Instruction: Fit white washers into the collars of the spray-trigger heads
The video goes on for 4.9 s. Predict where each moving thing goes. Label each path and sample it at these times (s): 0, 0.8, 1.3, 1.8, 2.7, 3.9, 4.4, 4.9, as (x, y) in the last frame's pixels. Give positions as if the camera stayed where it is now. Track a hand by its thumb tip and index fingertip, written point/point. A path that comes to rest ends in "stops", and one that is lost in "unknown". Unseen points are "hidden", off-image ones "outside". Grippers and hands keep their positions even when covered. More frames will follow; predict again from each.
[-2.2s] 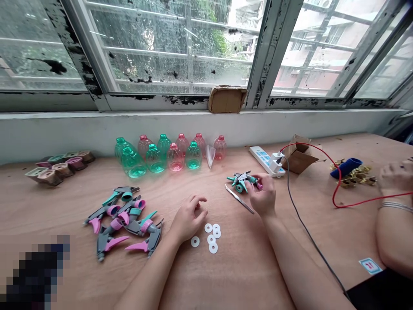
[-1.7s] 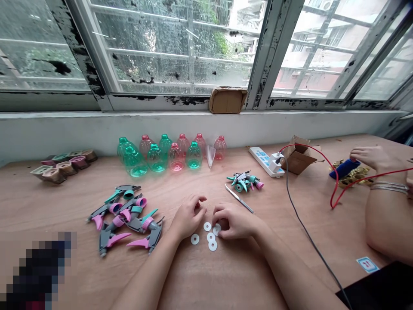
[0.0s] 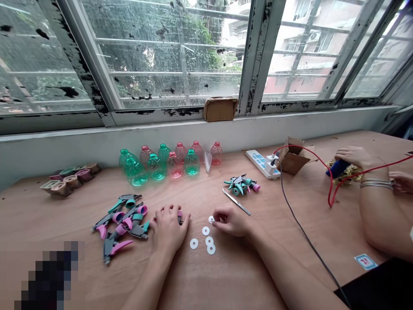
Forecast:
grey spray head with pink trigger and collar: (179, 217) (187, 209) (196, 217) (198, 217) stops
white washer: (212, 220) (212, 216) (203, 217) (201, 218) (200, 220) hidden hidden hidden
left hand: (186, 213)/(181, 208) (196, 217)/(193, 209) (200, 222)/(203, 211) (202, 224)/(207, 214) stops
right hand: (215, 224)/(218, 224) (212, 216)/(215, 216) (204, 219)/(201, 215) (202, 218)/(203, 217) (204, 219)/(199, 217) (202, 220)/(199, 221) stops

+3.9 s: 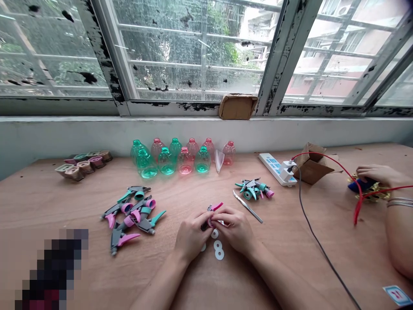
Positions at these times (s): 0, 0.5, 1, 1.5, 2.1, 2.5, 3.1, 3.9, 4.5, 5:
grey spray head with pink trigger and collar: (209, 217) (209, 219) (209, 216) (211, 215) (213, 215) (221, 191) (225, 190) stops
grey spray head with teal trigger and collar: (147, 226) (147, 226) (147, 226) (147, 226) (147, 226) (147, 226) (149, 222) (165, 217) (191, 213) (191, 209)
left hand: (210, 226)/(217, 216) (210, 225)/(217, 215) (209, 227)/(217, 216) (210, 227)/(218, 216) (208, 225)/(217, 216) (209, 222)/(211, 210) (188, 206)/(179, 199) (198, 213)/(194, 204) (198, 210)/(195, 199) (189, 208)/(192, 201)
right hand: (212, 222)/(209, 223) (214, 222)/(209, 220) (214, 222)/(209, 223) (215, 222)/(210, 224) (213, 224)/(212, 214) (226, 199)/(224, 192) (221, 212)/(220, 215) (219, 218)/(217, 220) (218, 220)/(216, 221) (218, 224)/(215, 224)

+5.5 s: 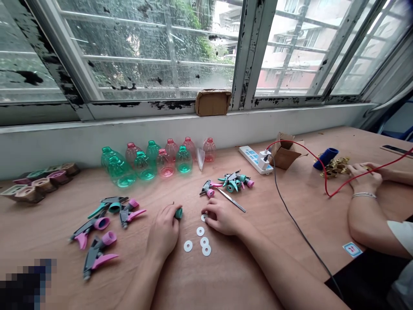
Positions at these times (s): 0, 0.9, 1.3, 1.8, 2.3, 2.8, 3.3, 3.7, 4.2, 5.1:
grey spray head with teal trigger and collar: (176, 214) (187, 218) (187, 219) (188, 223) (188, 217) (188, 219) (189, 219) (190, 218) (190, 219) (210, 188)
left hand: (173, 218)/(182, 207) (187, 220)/(194, 211) (187, 225)/(198, 213) (186, 226)/(199, 217) (188, 222)/(199, 209) (190, 222)/(198, 211) (190, 221)/(197, 210) (189, 220)/(197, 210) (188, 220)/(196, 211) (184, 210)/(182, 197)
right hand: (206, 218)/(202, 215) (196, 220)/(199, 219) (195, 222)/(199, 220) (195, 223)/(200, 223) (197, 217)/(200, 218) (197, 217)/(194, 218) (199, 217)/(195, 219) (197, 217)/(195, 219) (197, 218)/(197, 222) (216, 194)/(218, 185)

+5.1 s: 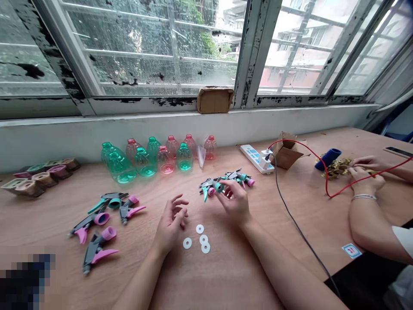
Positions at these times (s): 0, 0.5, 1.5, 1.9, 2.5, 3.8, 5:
grey spray head with pink trigger and collar: (126, 210) (126, 210) (186, 218) (192, 218) stops
white washer: (200, 229) (200, 229) (199, 231) (202, 226) (203, 219) (199, 215) (199, 216)
left hand: (185, 208)/(183, 195) (189, 211)/(190, 205) (179, 211)/(185, 205) (186, 219)/(197, 213) (195, 225)/(202, 213) (194, 221)/(200, 212) (195, 219)/(201, 211)
right hand: (216, 192)/(219, 184) (218, 192)/(219, 185) (200, 236)/(198, 230) (203, 230)/(201, 225) (201, 220)/(203, 221) (199, 214)/(199, 212) (199, 216)/(195, 214)

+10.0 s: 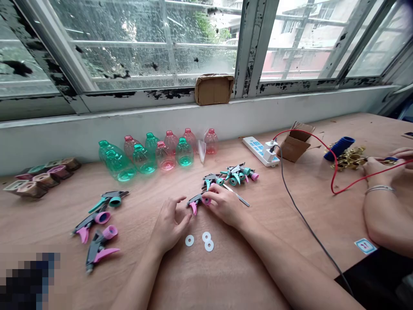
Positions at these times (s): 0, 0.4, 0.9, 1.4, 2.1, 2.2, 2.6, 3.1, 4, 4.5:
grey spray head with pink trigger and collar: (97, 247) (97, 247) (110, 239) (190, 195) (172, 204) (179, 211) (192, 214) (194, 216) (195, 214) (208, 185)
white washer: (206, 237) (206, 237) (206, 237) (208, 238) (188, 228) stops
white washer: (209, 245) (209, 245) (210, 247) (206, 245) (202, 233) (201, 223) (197, 216) (197, 217) (198, 215) hidden
left hand: (188, 214)/(186, 199) (170, 204)/(168, 198) (152, 202)/(150, 204) (176, 216)/(184, 197) (175, 208)/(175, 198) (181, 213)/(186, 204) (192, 220)/(198, 206) (196, 222)/(202, 209) (195, 222)/(198, 205) (189, 213)/(186, 202)
right hand: (207, 201)/(202, 199) (203, 206)/(200, 202) (211, 248)/(206, 239) (213, 249)/(207, 238) (202, 239)/(200, 238) (199, 226)/(199, 221) (196, 218)/(197, 215) (198, 213)/(197, 213) (198, 221)/(193, 208) (216, 188)/(217, 178)

